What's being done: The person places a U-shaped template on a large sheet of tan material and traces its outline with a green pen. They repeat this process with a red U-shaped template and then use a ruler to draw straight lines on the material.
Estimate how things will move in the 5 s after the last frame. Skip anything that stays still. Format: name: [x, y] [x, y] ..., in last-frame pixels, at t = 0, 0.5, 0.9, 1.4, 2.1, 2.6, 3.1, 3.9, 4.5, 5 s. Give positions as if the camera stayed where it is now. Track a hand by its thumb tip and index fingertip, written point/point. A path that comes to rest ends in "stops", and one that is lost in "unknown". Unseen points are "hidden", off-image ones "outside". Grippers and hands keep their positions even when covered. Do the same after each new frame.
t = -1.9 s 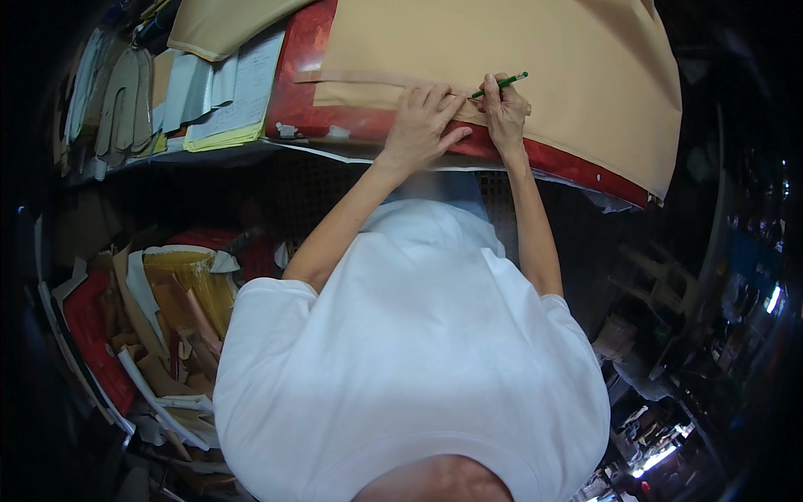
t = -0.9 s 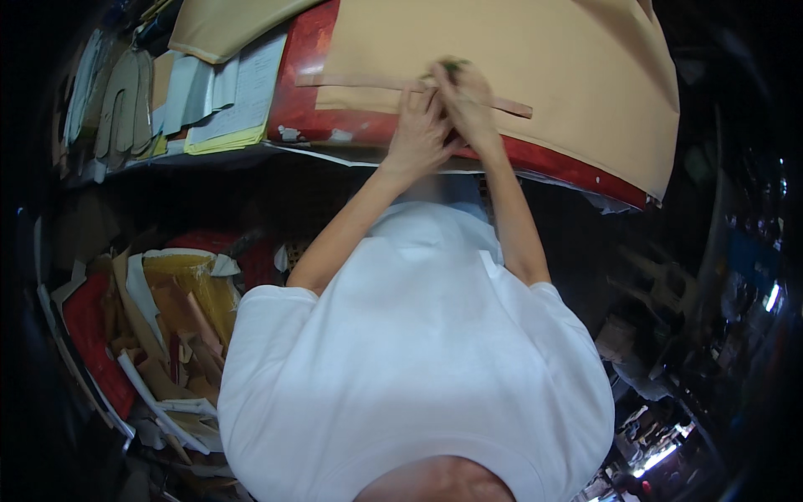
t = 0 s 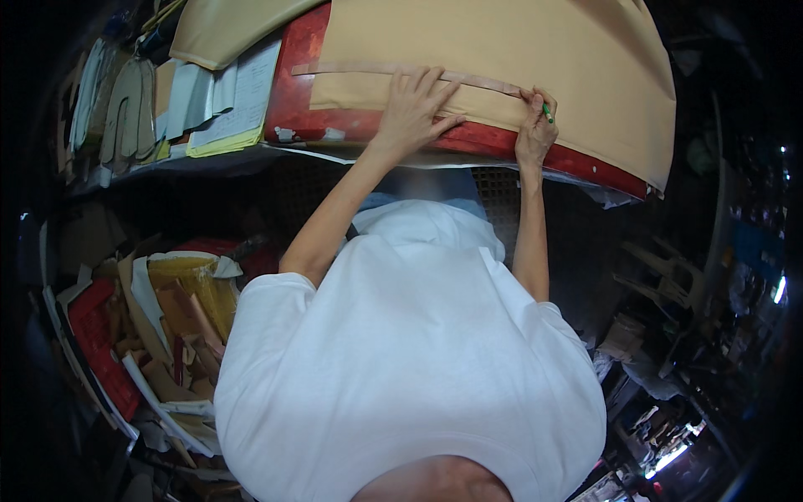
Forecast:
green pen: [545, 108] [543, 109] [483, 58] [420, 47] [557, 95] [545, 94] [527, 71] [533, 67] [550, 78] [542, 79]
pinkish-brown ruler strip: [412, 70] [411, 71] [407, 71] [409, 71] [413, 55] [411, 59] [411, 58] [410, 60] [414, 44] [413, 48]
left hand: [462, 119]/[458, 80] [465, 120]/[456, 82] [462, 121]/[455, 83] [461, 120]/[454, 81] [462, 103]/[456, 65] [459, 104]/[454, 69] [461, 104]/[455, 70] [460, 105]/[452, 71] [459, 90]/[451, 55] [459, 92]/[451, 57]
right hand: [535, 97]/[533, 90] [536, 97]/[530, 92] [473, 56]/[472, 53] [402, 49]/[410, 49] [555, 87]/[546, 85] [537, 81]/[532, 78] [516, 61]/[514, 57] [518, 59]/[516, 66] [543, 68]/[535, 64] [533, 67]/[530, 63]

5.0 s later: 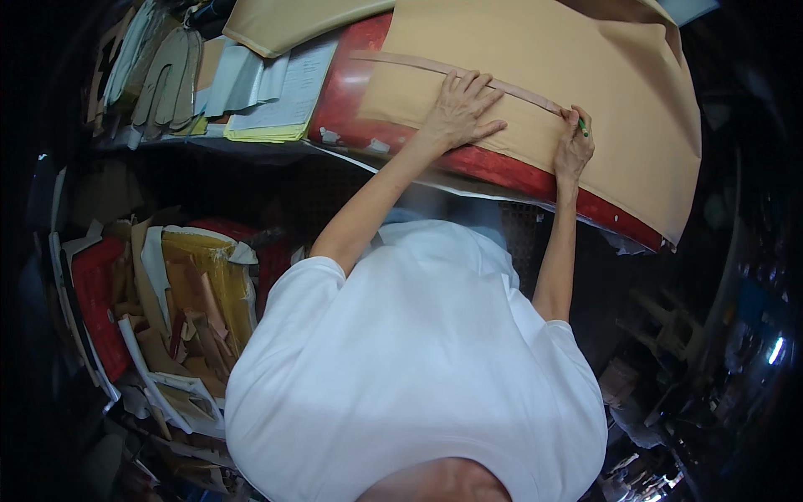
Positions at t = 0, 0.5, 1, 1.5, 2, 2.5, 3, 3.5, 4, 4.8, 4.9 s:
green pen: [581, 124] [581, 124] [421, 31] [581, 105] [590, 114] [574, 110] [580, 107] [410, 27] [585, 98] [525, 92] [523, 92]
pinkish-brown ruler strip: [464, 74] [466, 73] [465, 74] [463, 74] [467, 59] [466, 61] [464, 62] [463, 62] [466, 63] [472, 115] [471, 117]
left hand: [501, 126]/[499, 90] [503, 125]/[500, 90] [501, 124]/[496, 91] [502, 125]/[499, 91] [505, 110]/[500, 74] [502, 111]/[498, 79] [505, 111]/[500, 80] [504, 113]/[495, 80] [503, 110]/[499, 79] [485, 90]/[481, 76] [485, 89]/[486, 69]
right hand: [574, 112]/[571, 107] [576, 113]/[573, 108] [407, 35]/[418, 35] [570, 94]/[563, 98] [589, 105]/[580, 103] [565, 99]/[568, 98] [569, 90]/[570, 88] [402, 31]/[414, 33] [579, 89]/[572, 95] [518, 85]/[516, 77] [518, 84]/[516, 77]

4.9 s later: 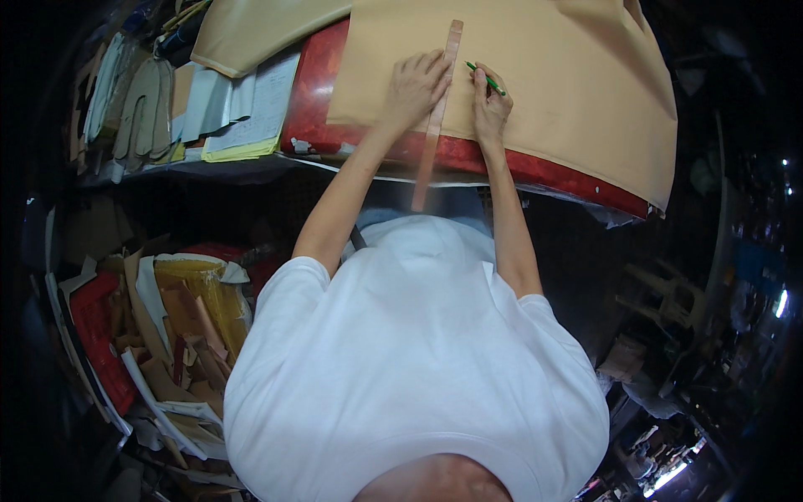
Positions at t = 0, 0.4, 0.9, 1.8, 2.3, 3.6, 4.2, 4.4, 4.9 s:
green pen: [486, 78] [478, 72] [496, 73] [468, 68] [470, 116] [475, 134] [477, 148] [500, 155] [524, 105]
pinkish-brown ruler strip: [438, 110] [439, 111] [430, 111] [435, 111] [435, 113] [400, 48] [395, 58] [392, 74] [403, 76]
large tan sheet: [511, 65] [511, 65] [511, 65] [511, 65] [511, 65] [515, 68] [510, 74] [510, 89] [504, 84]
left hand: [448, 80]/[447, 61] [447, 82]/[445, 60] [436, 81]/[435, 57] [442, 82]/[439, 59] [442, 81]/[439, 59] [446, 71]/[449, 53] [445, 85]/[446, 62] [444, 102]/[441, 76] [460, 107]/[459, 81]
right hand: [480, 71]/[477, 64] [470, 66]/[467, 62] [489, 67]/[485, 61] [461, 60]/[460, 58] [462, 105]/[457, 107] [471, 143]/[469, 131] [474, 155]/[474, 148] [496, 155]/[496, 146] [520, 103]/[518, 95]

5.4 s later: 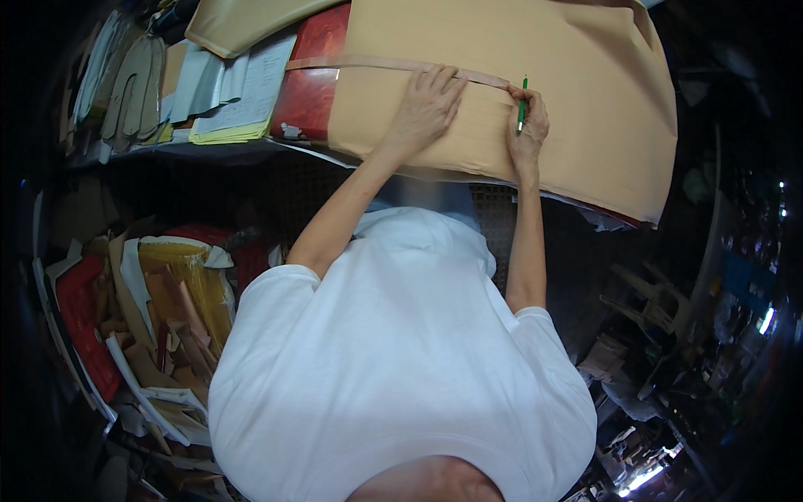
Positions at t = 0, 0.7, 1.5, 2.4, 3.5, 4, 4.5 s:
green pen: [522, 105] [525, 105] [525, 104] [403, 41] [553, 94] [389, 30] [541, 74]
right hand: [519, 102]/[517, 95] [520, 107]/[518, 95] [517, 106]/[518, 92] [388, 42]/[393, 41] [557, 85]/[543, 84] [374, 34]/[383, 34] [528, 63]/[524, 72]

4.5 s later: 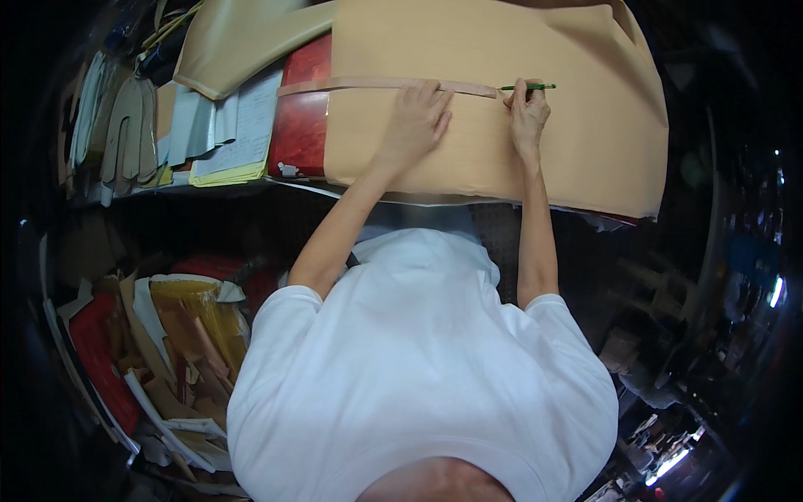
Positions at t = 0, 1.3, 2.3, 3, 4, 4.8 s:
green pen: [527, 87] [467, 181] [485, 233] [540, 165] [658, 165] [674, 103]
pinkish-brown ruler strip: [386, 82] [311, 140] [310, 98] [291, 193] outside outside
large tan sheet: [499, 100] [506, 97] [503, 119] [482, 101] [484, 95] [482, 83]
left hand: [449, 116]/[449, 92] [336, 61]/[320, 65] [328, 46]/[330, 57] [325, 180]/[322, 168] outside outside
right hand: [513, 77]/[510, 86] [465, 192]/[467, 187] [473, 242]/[481, 238] [517, 176]/[525, 163] [643, 149]/[656, 157] [663, 92]/[671, 97]

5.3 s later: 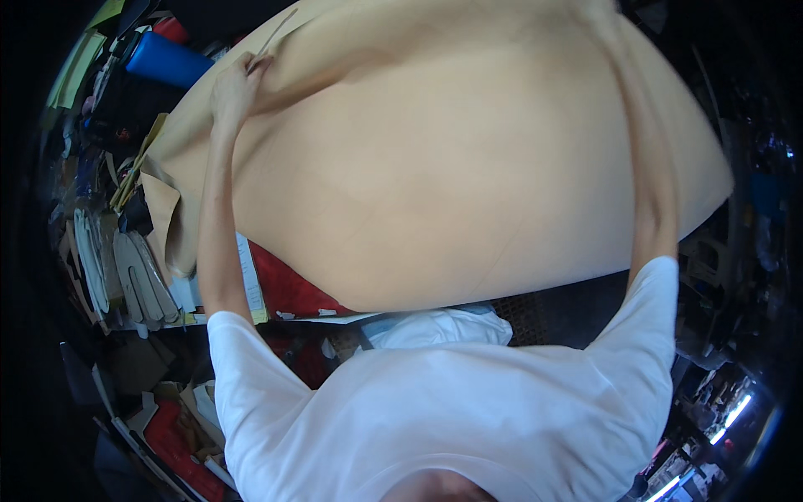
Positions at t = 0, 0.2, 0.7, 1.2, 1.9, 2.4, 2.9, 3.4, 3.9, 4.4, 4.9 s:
green pen: [606, 122] [567, 145] hidden hidden [607, 310] [437, 318] [511, 209] [519, 213] [520, 219] [521, 218] [528, 214]
pinkish-brown ruler strip: [253, 63] [248, 62] [244, 157] [272, 275] [281, 314] [319, 334] [389, 248] [456, 198] [461, 204] [459, 201] [453, 206]
large tan sheet: [427, 144] [427, 144] [452, 155] [444, 146] [451, 188] [430, 187] [432, 199] stops
left hand: [270, 59]/[253, 69] [270, 53]/[251, 57] [261, 158]/[245, 150] [278, 224]/[266, 221] [294, 274]/[288, 259] [342, 328]/[339, 332] [411, 266]/[409, 230] [442, 208]/[443, 186] [457, 227]/[461, 203] [458, 214]/[457, 198] [457, 222]/[458, 206]
right hand: outside [565, 139]/[572, 126] [553, 271]/[536, 262] [598, 259]/[583, 239] [580, 290]/[604, 290] [410, 336]/[425, 313] [479, 218]/[506, 194] [493, 216]/[516, 195] [513, 216]/[521, 197] [514, 216]/[520, 197] [521, 210]/[520, 195]

